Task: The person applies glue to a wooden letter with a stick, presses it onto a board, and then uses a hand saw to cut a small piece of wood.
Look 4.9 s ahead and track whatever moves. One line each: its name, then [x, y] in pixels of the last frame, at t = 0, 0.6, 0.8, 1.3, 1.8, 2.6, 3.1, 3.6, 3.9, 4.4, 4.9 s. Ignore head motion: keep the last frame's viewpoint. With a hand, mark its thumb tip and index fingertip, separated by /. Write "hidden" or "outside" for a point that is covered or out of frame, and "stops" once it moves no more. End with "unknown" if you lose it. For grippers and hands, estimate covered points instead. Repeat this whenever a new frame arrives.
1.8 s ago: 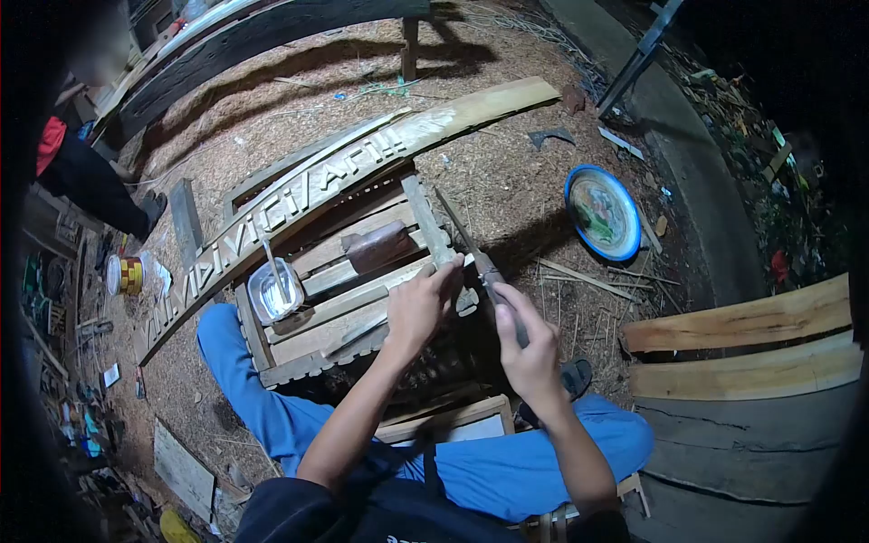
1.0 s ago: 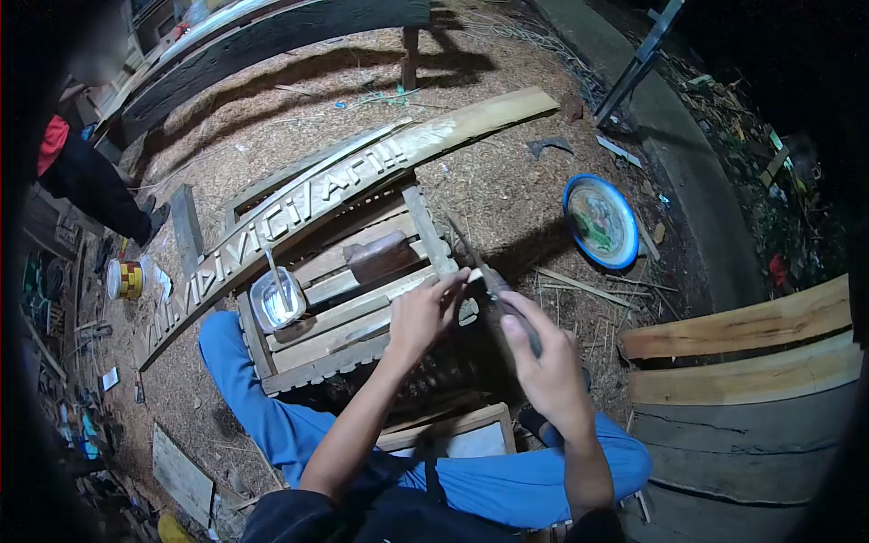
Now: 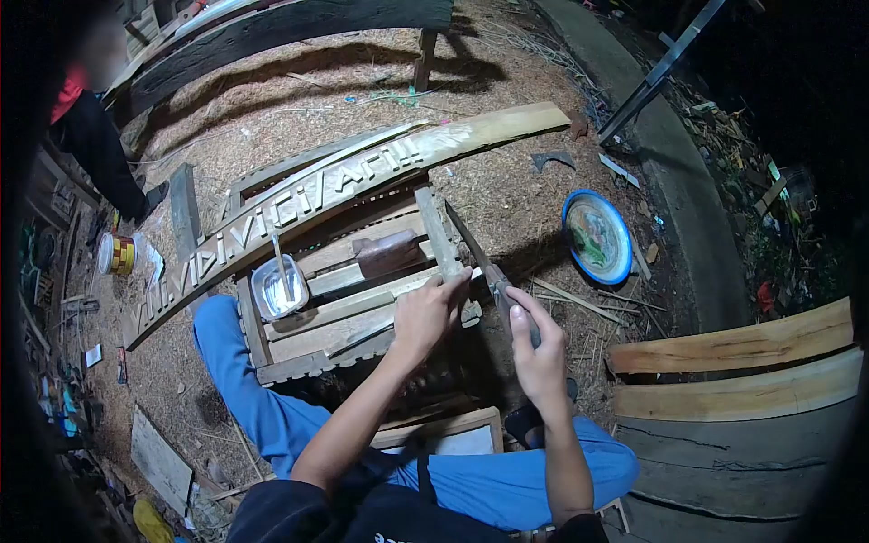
hand saw with brown handle: [493, 274] [499, 280] [500, 283] [495, 270] [505, 278] [509, 288] [500, 277] [501, 281] [500, 280] [496, 277] [504, 285]
right hand: [515, 307]/[512, 287] [529, 311]/[523, 295] [533, 312]/[525, 294] [529, 298]/[520, 282] [542, 298]/[528, 288] [544, 310]/[531, 298] [542, 301]/[529, 291] [532, 307]/[525, 293] [531, 304]/[522, 292] [518, 295]/[514, 277] [531, 303]/[526, 290]

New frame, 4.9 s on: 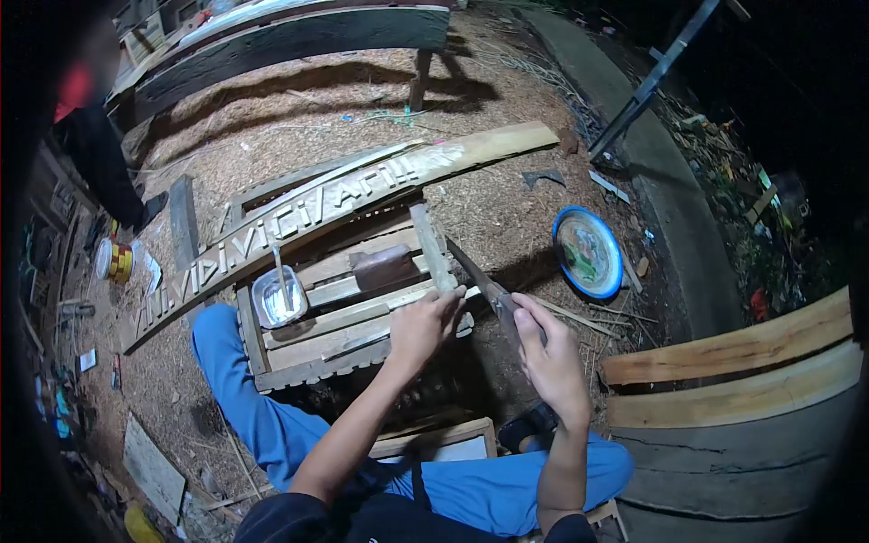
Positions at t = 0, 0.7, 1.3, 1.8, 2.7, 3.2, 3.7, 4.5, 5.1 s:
hand saw with brown handle: [494, 293] [484, 283] [498, 298] [487, 282] [494, 287] [508, 303] [511, 303] [509, 290] [496, 295]
right hand: [520, 308]/[515, 298] [511, 303]/[504, 292] [529, 319]/[524, 305] [504, 304]/[500, 290] [518, 305]/[512, 293] [538, 321]/[527, 311] [537, 326]/[524, 309] [527, 322]/[537, 284] [511, 330]/[518, 294]

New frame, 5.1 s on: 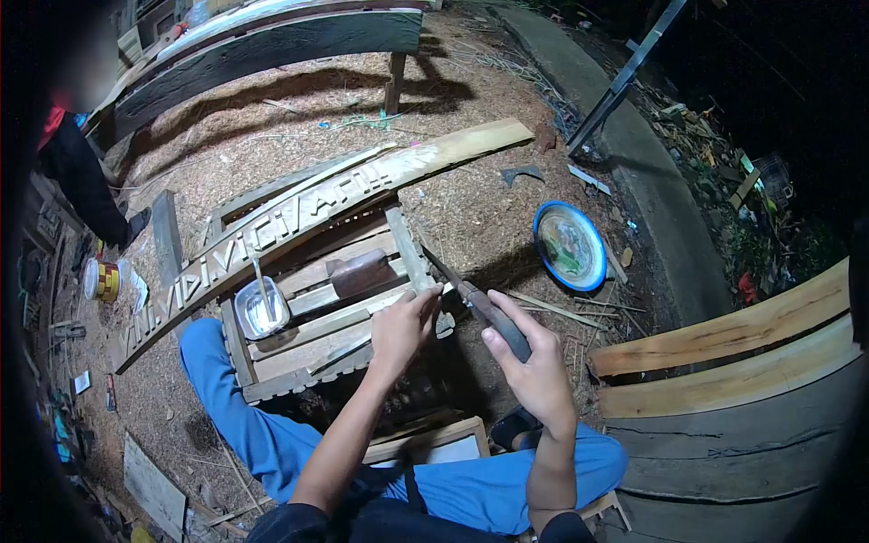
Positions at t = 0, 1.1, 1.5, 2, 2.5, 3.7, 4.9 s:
hand saw with brown handle: [471, 295] [458, 282] [460, 285] [464, 284] [470, 293] [461, 285] [465, 283]
right hand: [488, 328]/[493, 292] [474, 313]/[476, 284] [471, 317]/[471, 295] [487, 306]/[479, 295] [505, 309]/[488, 298] [488, 310]/[476, 296] [495, 299]/[484, 286]

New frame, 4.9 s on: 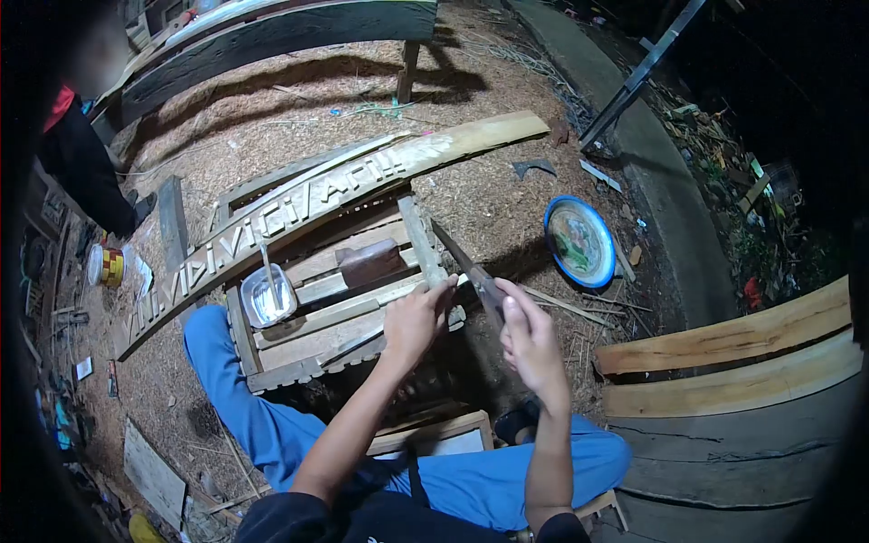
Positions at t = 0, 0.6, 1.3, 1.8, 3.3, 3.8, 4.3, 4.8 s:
hand saw with brown handle: [479, 277] [493, 291] [489, 284] [491, 282] [490, 283] [485, 276] [481, 275] [491, 288]
right hand: [510, 294]/[499, 280] [530, 315]/[519, 306] [523, 308]/[513, 290] [528, 300]/[510, 292] [523, 305]/[507, 294] [519, 299]/[505, 286] [507, 301]/[498, 289] [520, 310]/[511, 294]

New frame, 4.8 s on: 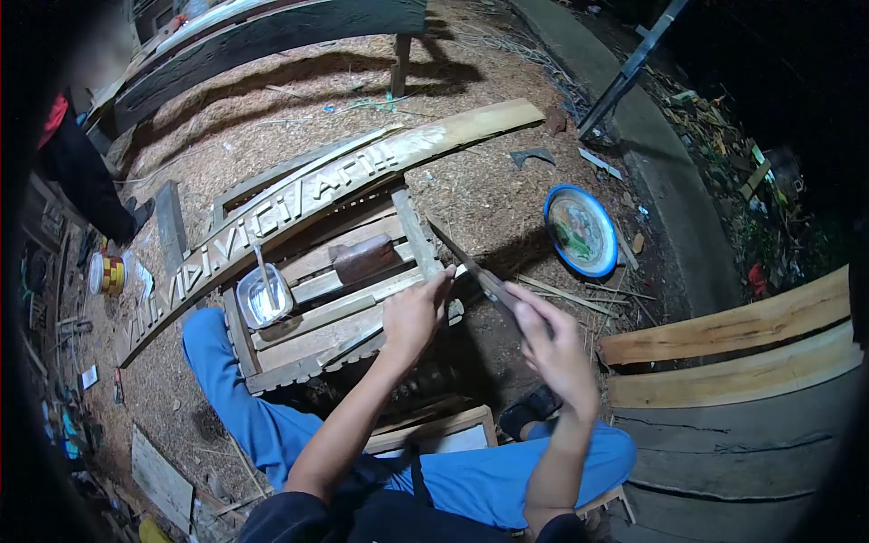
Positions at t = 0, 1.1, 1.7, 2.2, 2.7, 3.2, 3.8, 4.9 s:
hand saw with brown handle: [486, 281] [476, 268] [480, 283] [487, 281] [473, 269] [483, 279] [492, 287] [492, 280]
right hand: [517, 303]/[508, 286] [505, 288]/[492, 277] [512, 313]/[505, 294] [526, 305]/[513, 291] [507, 291]/[494, 279] [520, 299]/[505, 286] [531, 316]/[520, 312] [537, 296]/[512, 297]

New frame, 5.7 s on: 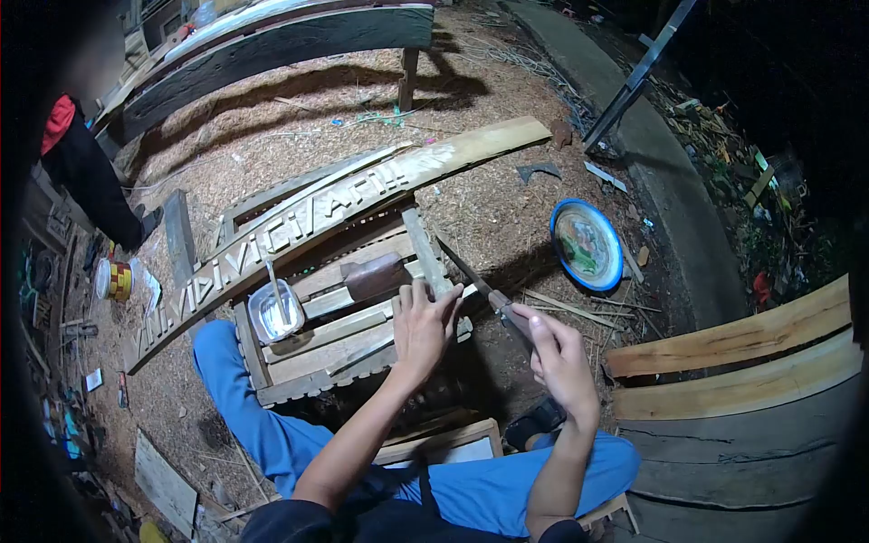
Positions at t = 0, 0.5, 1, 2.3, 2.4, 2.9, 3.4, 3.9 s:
hand saw with brown handle: [493, 296] [495, 302] [505, 314] [497, 316] [498, 315] [490, 311] [488, 316] [508, 319]
thin pale wooden strip: [390, 341] [380, 346] [400, 346] [412, 354] [413, 352] [409, 360] stops
left hand: [456, 303]/[459, 285] [436, 295]/[432, 284] [446, 350]/[433, 316] [474, 335]/[468, 309] [467, 331]/[463, 311] [458, 331]/[468, 308] [454, 327]/[460, 303] [459, 325]/[458, 298]
right hand: [531, 317]/[514, 313] [533, 324]/[516, 316] [554, 340]/[535, 329] [525, 357]/[520, 331] [527, 358]/[522, 335] [510, 358]/[517, 331] [508, 369]/[514, 340] [540, 355]/[542, 344]

